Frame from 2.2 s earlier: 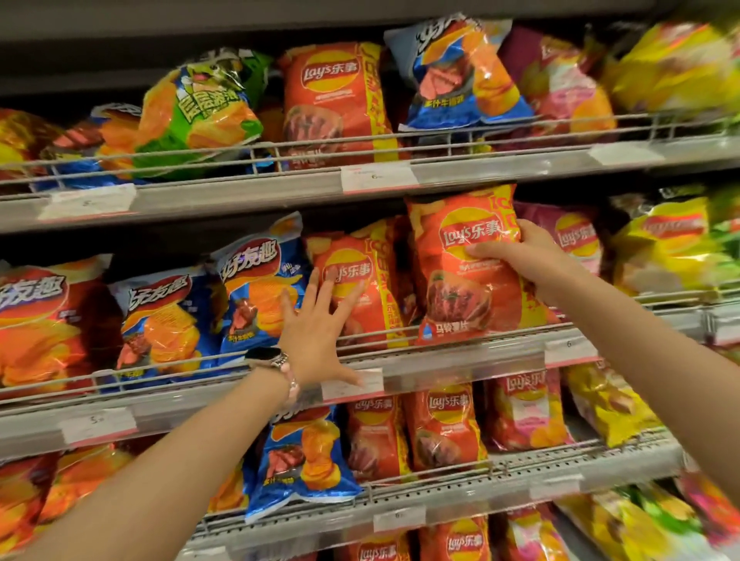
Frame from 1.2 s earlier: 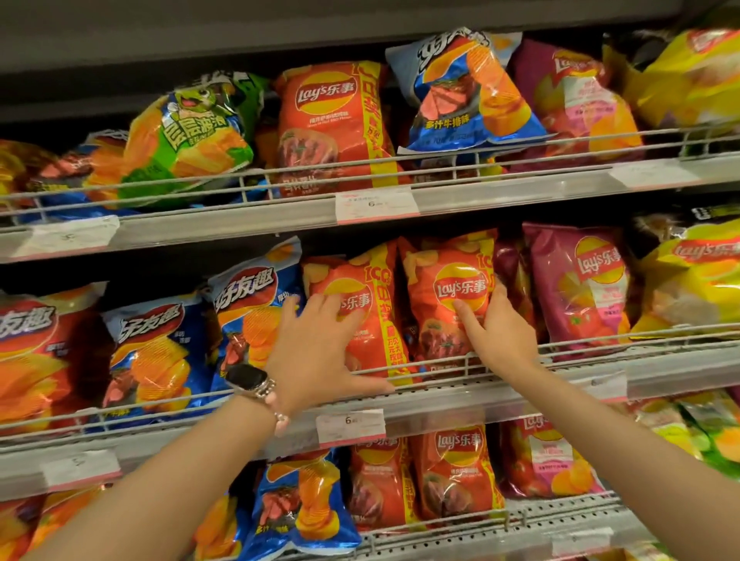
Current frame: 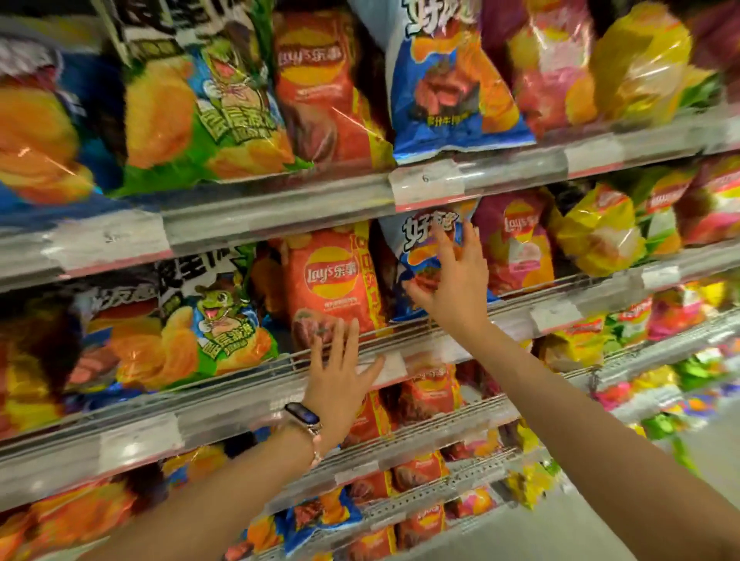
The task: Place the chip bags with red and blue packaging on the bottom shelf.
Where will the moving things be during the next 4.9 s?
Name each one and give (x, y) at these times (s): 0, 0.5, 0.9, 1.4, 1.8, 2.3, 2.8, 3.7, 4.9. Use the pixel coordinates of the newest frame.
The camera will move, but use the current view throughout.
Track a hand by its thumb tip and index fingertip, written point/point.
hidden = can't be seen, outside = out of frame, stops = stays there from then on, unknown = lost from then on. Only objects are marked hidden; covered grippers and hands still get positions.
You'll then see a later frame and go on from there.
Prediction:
blue chip bag: (423, 254) (420, 264) (421, 264) (365, 283) (331, 293) (223, 315) (185, 319) (194, 324) (194, 324)
green and white chip bag: (214, 315) (214, 315) (214, 315) (219, 321) (211, 316) (87, 360) (43, 373) (76, 356) (72, 368)
red Lay's chip bag: (25, 376) (25, 376) (25, 376) (25, 376) (25, 376) (25, 376) (25, 376) (25, 376) outside
left hand: (341, 378)/(388, 340) (372, 336)/(351, 268) (341, 331)/(344, 270) (251, 319)/(152, 316) (218, 301)/(152, 303) (88, 369)/(22, 339) (40, 382)/outside (91, 386)/outside outside
right hand: (406, 279)/(436, 222) (408, 277)/(440, 220) (407, 272)/(445, 217) (347, 312)/(381, 245) (307, 319)/(349, 252) (199, 329)/(254, 257) (159, 334)/(215, 277) (25, 380)/(135, 300) (33, 361)/(112, 308)

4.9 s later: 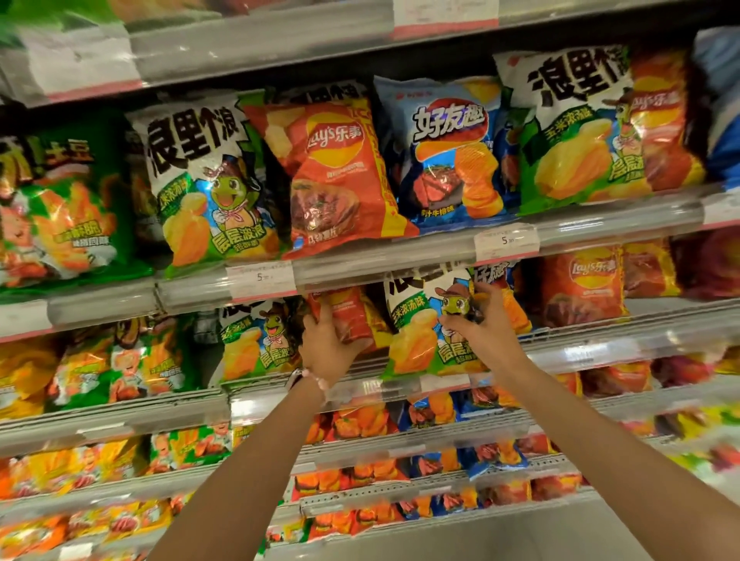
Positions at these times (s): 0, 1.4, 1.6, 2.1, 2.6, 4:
green and white chip bag: (431, 322) (347, 325) (345, 325) (337, 327) stops
red Lay's chip bag: (350, 318) (274, 358) (307, 354) (421, 336) (549, 310) (659, 275)
left hand: (374, 340)/(328, 294) (294, 413)/(241, 339) (325, 414)/(275, 337) (444, 400)/(405, 324) (590, 372)/(534, 290) (622, 255)/(621, 172)
right hand: (437, 316)/(465, 284) (349, 319)/(371, 301) (315, 324)/(346, 298) (407, 325)/(472, 299) (548, 301)/(592, 275) (670, 254)/(678, 239)

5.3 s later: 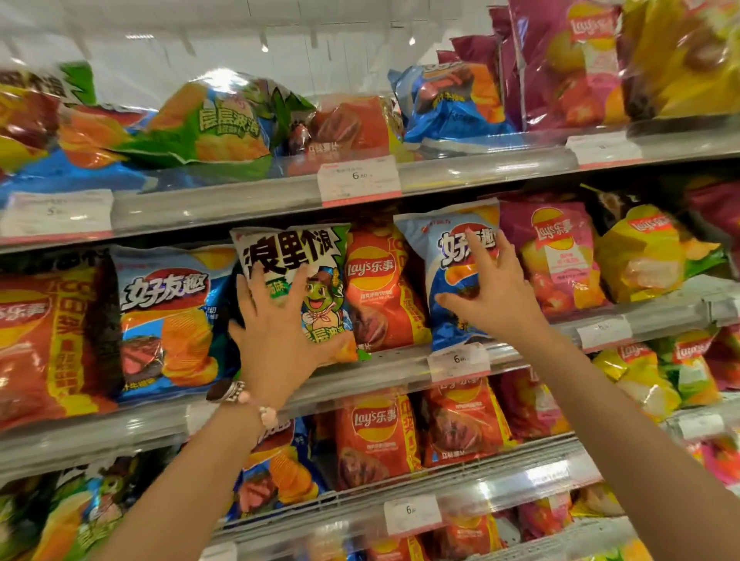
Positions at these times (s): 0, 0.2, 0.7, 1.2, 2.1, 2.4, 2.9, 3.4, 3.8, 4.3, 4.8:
blue chip bag: (459, 272) (458, 272) (455, 267) (351, 290) (265, 299) (272, 301) stops
green and white chip bag: (301, 291) (300, 295) (290, 289) (206, 318) (152, 330) (138, 333) (156, 331) (157, 335) (137, 333) (78, 329) (102, 325)
red Lay's chip bag: (46, 345) (46, 345) (46, 345) (46, 345) (46, 345) (46, 345) (33, 342) (58, 337) outside outside outside
left hand: (351, 332)/(303, 263) (349, 336)/(301, 266) (332, 327)/(284, 260) (244, 370)/(188, 297) (171, 390)/(110, 306) (145, 395)/(79, 305) outside (21, 384)/outside outside outside outside
right hand: (438, 297)/(466, 231) (453, 326)/(455, 242) (443, 307)/(465, 247) (333, 354)/(347, 295) (227, 316)/(257, 277) (58, 383)/(173, 286) (101, 368)/(186, 285) (95, 378)/(191, 294) (89, 361)/(149, 308) (29, 354)/(70, 321) (16, 362)/(78, 326)

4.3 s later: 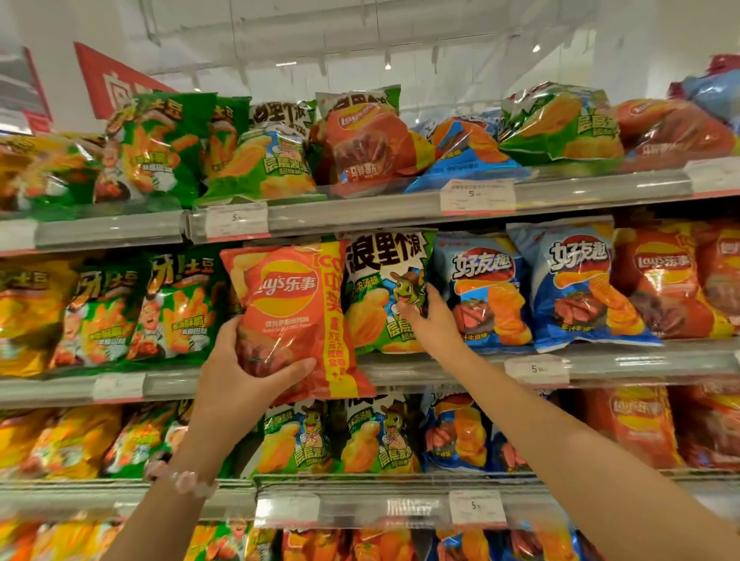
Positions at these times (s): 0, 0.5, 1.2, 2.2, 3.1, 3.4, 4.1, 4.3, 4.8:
green and white chip bag: (387, 291) (401, 291) (356, 299) stops
red Lay's chip bag: (295, 320) (330, 312) (435, 314) outside outside outside outside stops
blue chip bag: (715, 98) (715, 98) (715, 98) (715, 98) (715, 98) (715, 98) (715, 98) (731, 114) (718, 119)
left hand: (314, 364)/(255, 310) (355, 360)/(294, 299) (476, 390)/(397, 301) outside/(738, 279) (694, 376)/(694, 285) (699, 374)/(690, 285) (731, 282)/(731, 217) (691, 218)/(727, 134) (654, 197)/(706, 139)
right hand: (398, 302)/(410, 282) (391, 306)/(410, 287) (443, 318)/(490, 267) outside outside outside outside outside outside

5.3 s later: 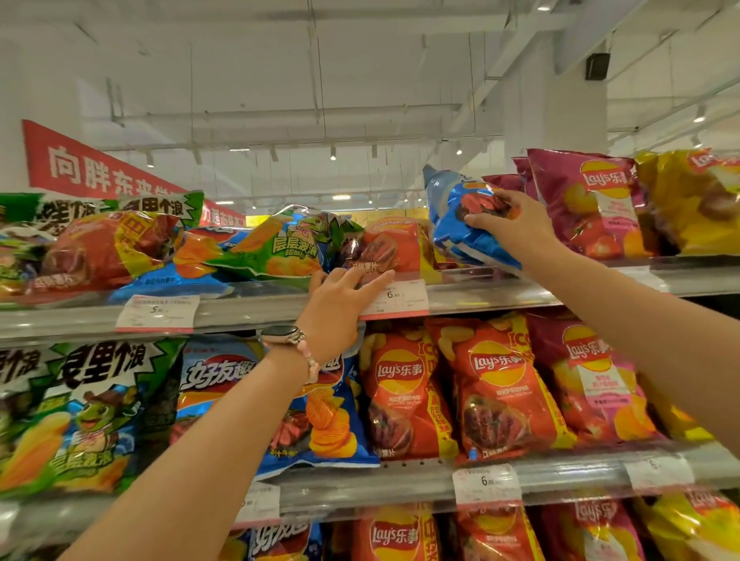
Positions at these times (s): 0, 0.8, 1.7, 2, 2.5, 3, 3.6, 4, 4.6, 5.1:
blue chip bag: (472, 220) (400, 203) (306, 235) (297, 245) (310, 247) stops
green and white chip bag: (287, 246) (288, 245) (174, 196) (171, 209) (181, 204) (236, 207) (239, 210) (181, 207) (177, 246) (165, 238)
red Lay's chip bag: (104, 252) (104, 252) (104, 252) (104, 252) (104, 252) (133, 247) (78, 197) outside outside (81, 214)
left hand: (363, 309)/(389, 260) (297, 269)/(271, 222) (136, 235)/(90, 175) (116, 251)/(76, 187) (102, 253)/(59, 197) (113, 266)/(61, 212) (51, 224)/outside outside outside (59, 272)/(1, 183)
right hand: (465, 215)/(487, 188) (393, 210)/(416, 172) (263, 240)/(299, 206) (251, 242)/(294, 228) (101, 220)/(181, 184) (156, 221)/(226, 178) (144, 217)/(210, 187) (70, 214)/(138, 193) (68, 245)/(150, 230) (69, 174)/(117, 157)

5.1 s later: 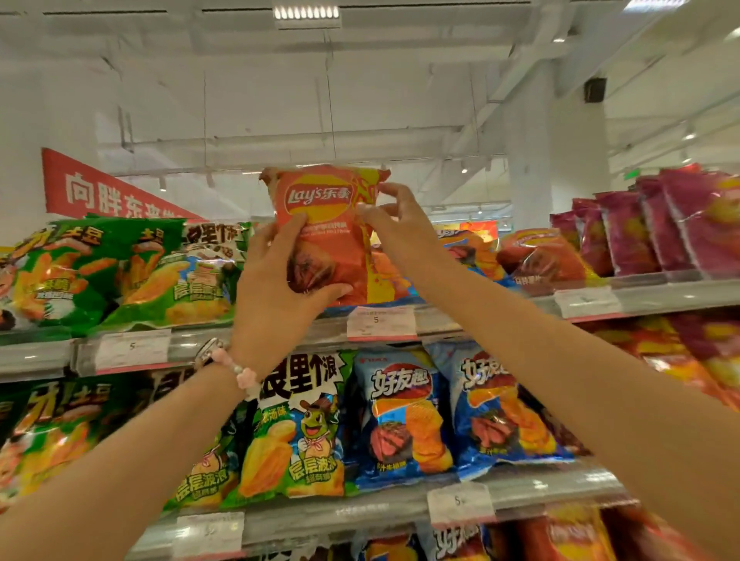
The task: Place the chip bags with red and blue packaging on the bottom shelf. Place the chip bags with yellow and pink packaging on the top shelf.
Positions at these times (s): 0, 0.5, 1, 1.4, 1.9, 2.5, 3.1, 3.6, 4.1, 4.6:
green and white chip bag: (288, 258) (272, 251) (272, 251) (272, 251) (272, 251) (272, 251) hidden hidden hidden hidden
red Lay's chip bag: (327, 235) (520, 205) (641, 199) (650, 217) (623, 232) (636, 242) (620, 246) stops
left hand: (350, 286)/(305, 209) (554, 269)/(486, 175) (668, 270)/(606, 192) (653, 305)/(594, 245) (663, 306)/(590, 267) (652, 264)/(622, 217) (630, 268)/(603, 229) outside outside outside
right hand: (356, 200)/(372, 184) (482, 219)/(532, 166) (628, 210)/(682, 166) (652, 217)/(686, 174) (623, 234)/(652, 196) (661, 253)/(650, 216) (726, 222)/(719, 187) outside outside outside

